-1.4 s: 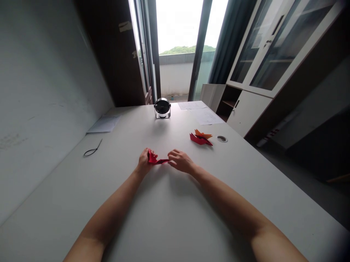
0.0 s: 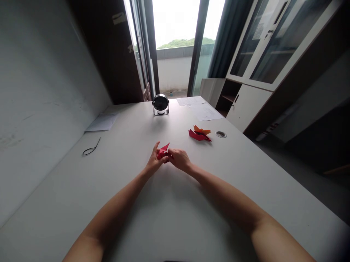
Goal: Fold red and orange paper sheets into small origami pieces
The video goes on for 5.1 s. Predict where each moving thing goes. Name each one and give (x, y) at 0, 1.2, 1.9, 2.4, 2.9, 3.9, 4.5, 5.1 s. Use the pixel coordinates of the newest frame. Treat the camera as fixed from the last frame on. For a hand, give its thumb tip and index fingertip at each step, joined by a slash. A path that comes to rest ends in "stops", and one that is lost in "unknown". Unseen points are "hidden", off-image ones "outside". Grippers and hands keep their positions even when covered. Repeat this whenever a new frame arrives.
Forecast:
red origami paper: (163, 152) (158, 147) (158, 149) (159, 147) (158, 147) (158, 147) (157, 147) (164, 159)
left hand: (166, 156)/(158, 142) (154, 148)/(154, 146) (154, 148)/(154, 146) (159, 150)/(158, 149) (154, 148)/(153, 149) (160, 151)/(162, 148) (153, 147)/(154, 147) (160, 151)/(163, 150)
right hand: (168, 155)/(170, 157) (168, 156)/(165, 155) (165, 160)/(163, 161) (166, 157)/(163, 158) (162, 166)/(160, 166) (166, 155)/(164, 154) (163, 164)/(162, 166) (171, 148)/(170, 145)

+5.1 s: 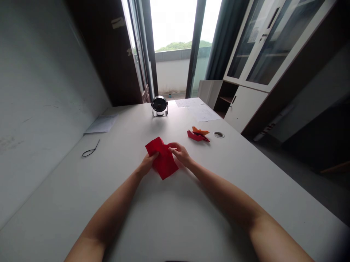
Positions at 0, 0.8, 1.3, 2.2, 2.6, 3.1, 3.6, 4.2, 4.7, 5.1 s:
red origami paper: (162, 159) (170, 157) (163, 155) (153, 148) stops
red origami paper: (194, 136) (194, 136) (193, 136) (168, 145) (161, 152) (160, 154) (158, 156) (162, 157) (164, 158) (165, 158)
left hand: (159, 152)/(162, 150) (156, 150)/(157, 150) (153, 152)/(152, 145) (156, 151)/(156, 146) (158, 153)/(157, 150) (154, 149)/(155, 152) unknown
right hand: (170, 148)/(169, 145) (181, 141)/(181, 142) (193, 139)/(195, 134) (173, 150)/(168, 150) (169, 155)/(164, 156) (168, 155)/(165, 158) (167, 158)/(165, 158) (167, 155)/(165, 154) stops

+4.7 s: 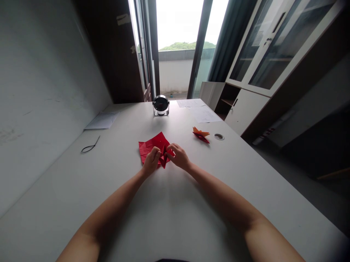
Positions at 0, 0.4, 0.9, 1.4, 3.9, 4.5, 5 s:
red origami paper: (164, 157) (165, 157) (167, 151) (166, 151) (161, 143) (161, 147) (164, 147)
right hand: (167, 153)/(167, 152) (168, 152)/(167, 153) (173, 145)/(173, 147) (174, 145)/(174, 145) (170, 148)/(171, 150) (173, 151)/(170, 148) unknown

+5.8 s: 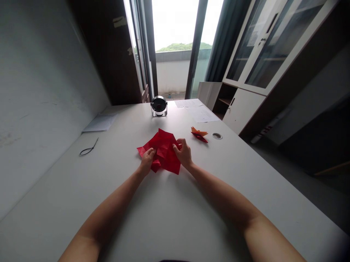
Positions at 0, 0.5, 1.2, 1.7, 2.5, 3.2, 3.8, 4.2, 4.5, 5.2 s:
red origami paper: (166, 151) (164, 150) (164, 151) (164, 148) (158, 143) (156, 147) (152, 143) stops
red origami paper: (200, 138) (200, 138) (200, 138) (200, 138) (200, 138) (200, 138) (197, 137) (182, 142) (171, 144) (174, 138)
left hand: (156, 150)/(154, 154) (151, 148)/(153, 148) (154, 149)/(151, 153) (155, 151)/(153, 151) (153, 148)/(152, 147) (144, 148)/(139, 141) (157, 158)/(157, 147) (154, 157)/(157, 148) (157, 155)/(158, 149) (157, 154)/(160, 151)
right hand: (175, 145)/(176, 143) (182, 140)/(183, 144) (177, 143)/(177, 142) (179, 142)/(179, 142) (175, 143)/(178, 144) (183, 139)/(182, 140) (199, 141)/(201, 137) (187, 142)/(186, 142) (177, 146)/(176, 146) (181, 142)/(179, 143)

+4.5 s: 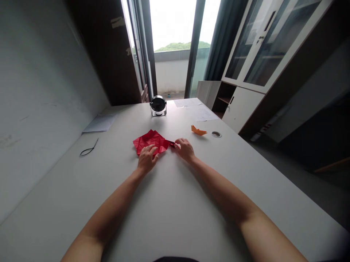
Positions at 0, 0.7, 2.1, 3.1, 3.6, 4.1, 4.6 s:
red origami paper: (171, 143) (174, 136) hidden (155, 147) (161, 150) (162, 154) (162, 156)
right hand: (177, 145)/(176, 145) (181, 141)/(179, 142) (174, 146)/(171, 147) (173, 147)/(170, 146) (165, 151)/(163, 149) (164, 154)/(161, 151) (166, 153)/(164, 153)

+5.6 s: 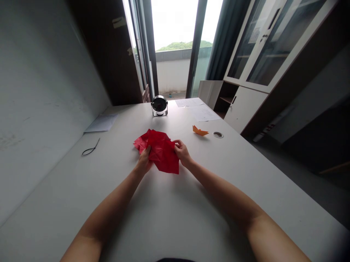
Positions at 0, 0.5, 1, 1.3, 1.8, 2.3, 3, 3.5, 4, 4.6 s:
red origami paper: (164, 153) (161, 149) (167, 149) (166, 147) (170, 141) (167, 142) (146, 142) (151, 142) (152, 143) (147, 142)
right hand: (172, 144)/(173, 144) (168, 150)/(168, 146) (182, 139)/(182, 141) (176, 141)/(176, 142) (180, 140)/(180, 142) (176, 141)/(177, 144) (155, 139)/(155, 141) (162, 145)/(163, 149) (161, 147)/(162, 148) (201, 134)/(202, 131)

